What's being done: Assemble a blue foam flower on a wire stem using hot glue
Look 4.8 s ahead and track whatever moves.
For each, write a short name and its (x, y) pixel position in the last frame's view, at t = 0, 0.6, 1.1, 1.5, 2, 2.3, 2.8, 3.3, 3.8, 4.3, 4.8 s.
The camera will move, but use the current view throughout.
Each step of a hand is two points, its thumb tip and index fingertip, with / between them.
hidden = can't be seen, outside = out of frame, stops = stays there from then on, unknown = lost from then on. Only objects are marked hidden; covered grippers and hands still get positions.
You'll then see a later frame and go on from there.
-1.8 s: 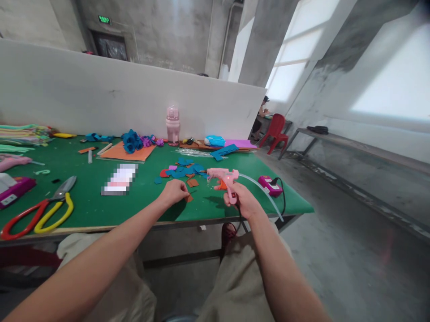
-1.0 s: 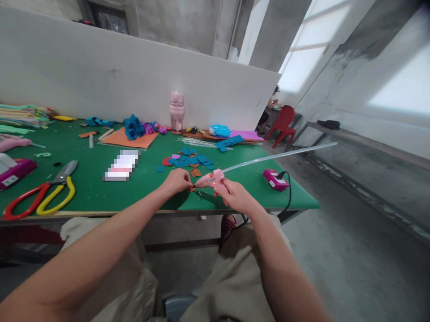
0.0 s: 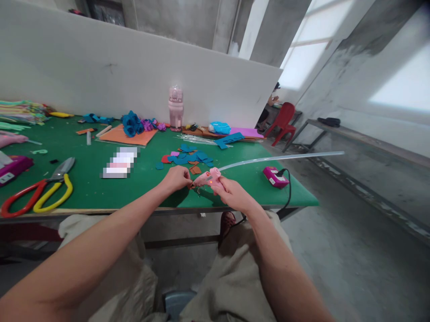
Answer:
pink hot glue gun: (211, 177) (211, 177) (210, 177) (210, 177) (211, 177) (212, 176) (214, 176) (218, 174) (211, 177) (210, 177) (234, 168)
right hand: (213, 186)/(215, 190) (212, 187)/(214, 191) (212, 187)/(212, 190) (212, 187)/(213, 190) (213, 187)/(215, 190) (214, 186)/(214, 189) (215, 186)/(216, 188) (219, 182)/(221, 187) (211, 187)/(214, 191) (211, 187)/(213, 190) (236, 170)/(230, 177)

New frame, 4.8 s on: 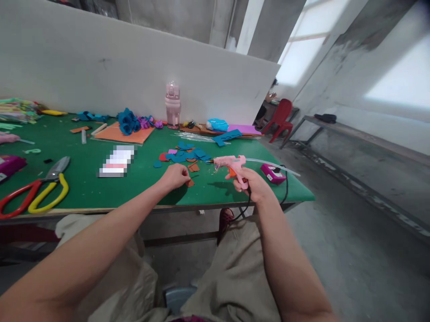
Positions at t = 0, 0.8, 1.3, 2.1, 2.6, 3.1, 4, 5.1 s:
pink hot glue gun: (232, 165) (250, 169) stops
brown foam piece: (190, 183) (194, 181) (205, 167) (207, 166) (204, 168) stops
thin wire stem: (193, 177) (195, 172) (195, 162) (201, 174) (200, 177) stops
left hand: (190, 178)/(188, 181) (195, 175)/(193, 178) (194, 167)/(194, 173) (203, 178)/(201, 180) (204, 179)/(201, 181) (204, 179)/(200, 180) (204, 180)/(201, 181) (201, 175)/(198, 176)
right hand: (234, 167)/(228, 174) (199, 175)/(196, 175) (212, 166)/(208, 169) (214, 163)/(211, 166) (211, 165)/(208, 168) (210, 165)/(208, 168) (209, 165)/(205, 167) (201, 171)/(199, 165)

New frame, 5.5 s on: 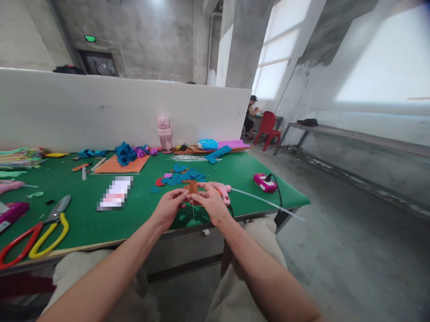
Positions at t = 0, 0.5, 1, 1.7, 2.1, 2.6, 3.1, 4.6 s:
brown foam piece: (193, 188) (192, 188) (191, 188) (189, 189) (190, 188) (189, 188) (186, 187) (184, 188)
left hand: (190, 193)/(191, 195) (190, 193)/(192, 196) (191, 194)/(191, 195) (190, 193)/(188, 195) (190, 192)/(190, 194) (189, 191)/(188, 193) (188, 190)/(188, 193) (183, 186)/(187, 188)
right hand: (191, 195)/(194, 186) (191, 196)/(194, 189) (191, 197)/(194, 191) (190, 195)/(193, 196) (190, 194)/(194, 195) (189, 194)/(191, 196) (186, 199)/(188, 201) (188, 198)/(188, 200)

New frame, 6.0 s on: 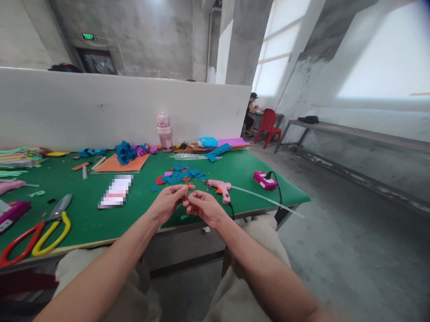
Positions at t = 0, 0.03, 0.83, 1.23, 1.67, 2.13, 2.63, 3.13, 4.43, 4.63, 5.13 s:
brown foam piece: (187, 187) (187, 187) (184, 184) (185, 185) (182, 183) (185, 184) (185, 187) (187, 188) (201, 184) stops
thin wire stem: (187, 199) (187, 199) (185, 198) (186, 198) (184, 199) (186, 198) (186, 198) (188, 197) (196, 197) stops
left hand: (188, 187)/(193, 190) (189, 188)/(193, 190) (189, 188)/(189, 192) (190, 189)/(192, 191) (188, 189)/(182, 196) (189, 190)/(191, 189) (187, 188)/(187, 192) (190, 192)/(191, 194) (200, 204)/(195, 205) stops
right hand: (189, 197)/(190, 200) (189, 197)/(190, 200) (188, 198)/(187, 200) (189, 198)/(189, 200) (187, 200)/(187, 203) (189, 199)/(189, 201) (187, 199)/(187, 202) (189, 196)/(187, 199) (198, 189)/(197, 192) stops

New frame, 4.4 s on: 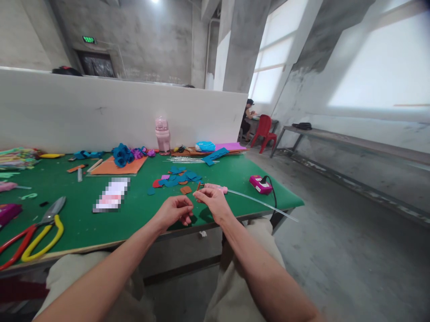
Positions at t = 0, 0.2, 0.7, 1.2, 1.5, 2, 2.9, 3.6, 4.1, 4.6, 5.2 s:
brown foam piece: (198, 188) (198, 188) (197, 188) (189, 183) (187, 185) (192, 183) (190, 188) (172, 188) (161, 175) (175, 183) (166, 159)
thin wire stem: (193, 200) (192, 200) (192, 201) (190, 197) (189, 199) (192, 201) (190, 202) (176, 201) (167, 192) (177, 198) (164, 171)
left hand: (197, 208)/(192, 209) (196, 207)/(192, 209) (196, 208)/(192, 210) (193, 203)/(191, 206) (192, 202)/(191, 206) (191, 202)/(189, 205) (179, 197)/(182, 198) (179, 197)/(177, 201) (172, 189)/(172, 195) (179, 196)/(178, 199) (168, 170)/(166, 172)
right hand: (195, 193)/(194, 196) (194, 194)/(195, 197) (194, 194)/(194, 197) (196, 190)/(192, 195) (195, 191)/(192, 198) (189, 196)/(190, 201) (188, 199)/(188, 205) (176, 210)/(178, 214) (175, 213)/(177, 219) (176, 207)/(176, 209) (203, 180)/(202, 186)

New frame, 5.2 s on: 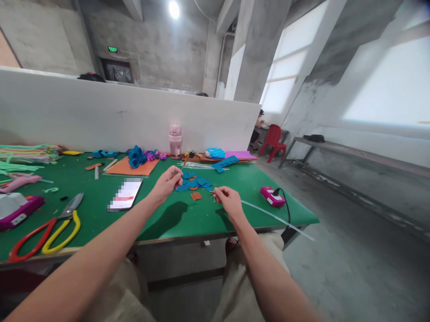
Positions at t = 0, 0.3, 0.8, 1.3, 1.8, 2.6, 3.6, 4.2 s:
brown foam piece: (182, 165) (174, 163) (166, 168) (169, 175) (188, 178) (168, 176) (190, 188) (188, 188)
thin wire stem: (179, 176) (172, 174) (161, 177) (164, 183) (183, 187) (164, 186) (182, 196) (181, 196)
blue foam petal: hidden hidden hidden hidden hidden (181, 175) (188, 205) (188, 205)
left hand: (183, 175)/(181, 177) (174, 176)/(172, 177) (168, 178)/(167, 181) (168, 184)/(168, 187) (189, 187)/(190, 193) (172, 185)/(173, 189) (186, 204)/(189, 204) (188, 202)/(186, 203)
right hand: (216, 188)/(214, 193) (206, 176)/(207, 181) (188, 179)/(189, 181) (184, 177)/(183, 178) (197, 192)/(198, 190) (185, 177)/(184, 178) (186, 207)/(186, 207) (189, 205)/(191, 207)

